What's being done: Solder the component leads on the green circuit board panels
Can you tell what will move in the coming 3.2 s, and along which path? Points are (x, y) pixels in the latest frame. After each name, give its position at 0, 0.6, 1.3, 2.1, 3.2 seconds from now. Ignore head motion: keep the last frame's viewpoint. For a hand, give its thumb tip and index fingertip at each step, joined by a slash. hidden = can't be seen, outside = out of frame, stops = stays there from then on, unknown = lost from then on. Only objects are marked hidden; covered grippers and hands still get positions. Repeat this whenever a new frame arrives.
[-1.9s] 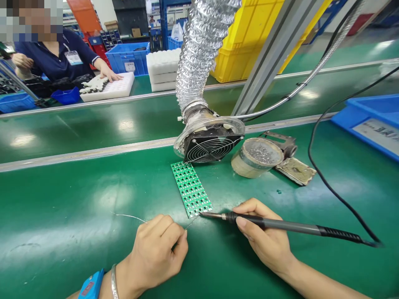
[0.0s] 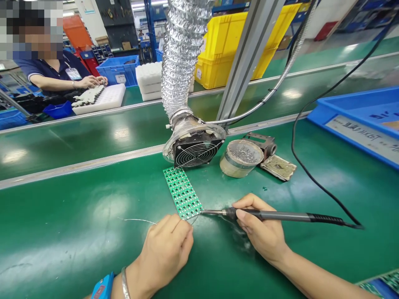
soldering iron: (272, 215) (274, 216) (315, 185) (305, 190) (292, 184)
thin solder wire: (153, 223) (155, 220) (126, 195) (121, 196) (121, 196)
green circuit board panel: (183, 193) (183, 193) (183, 193) (175, 219) (154, 214)
left hand: (187, 228)/(187, 237) (189, 225)/(189, 234) (161, 199)/(156, 184) (162, 198)/(160, 189) (122, 218)/(125, 202)
right hand: (238, 209)/(236, 211) (237, 208)/(235, 210) (289, 171)/(292, 164) (279, 170)/(278, 166) (270, 174)/(275, 168)

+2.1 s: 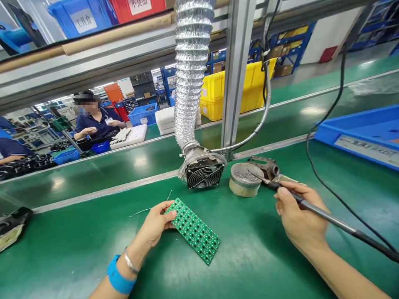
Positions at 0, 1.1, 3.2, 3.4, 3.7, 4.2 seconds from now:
soldering iron: (309, 206) (294, 200) hidden hidden hidden (288, 205)
green circuit board panel: (193, 231) (176, 221) (177, 220) (178, 221) (180, 224) (182, 225)
left hand: (181, 211)/(180, 205) (153, 223)/(154, 213) (157, 234)/(154, 219) (157, 234)/(154, 220) (158, 234)/(155, 219) (159, 234)/(157, 220)
right hand: (279, 188)/(282, 185) (272, 191)/(277, 187) unknown

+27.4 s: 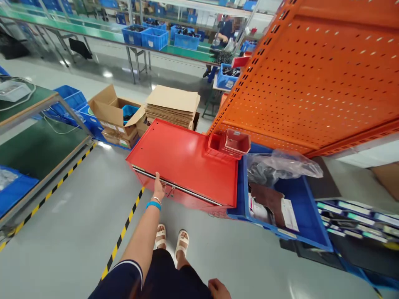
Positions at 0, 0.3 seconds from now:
left hand: (161, 175)/(163, 176) (157, 186)/(157, 187)
right hand: (207, 277)/(208, 281) (205, 235)/(206, 234)

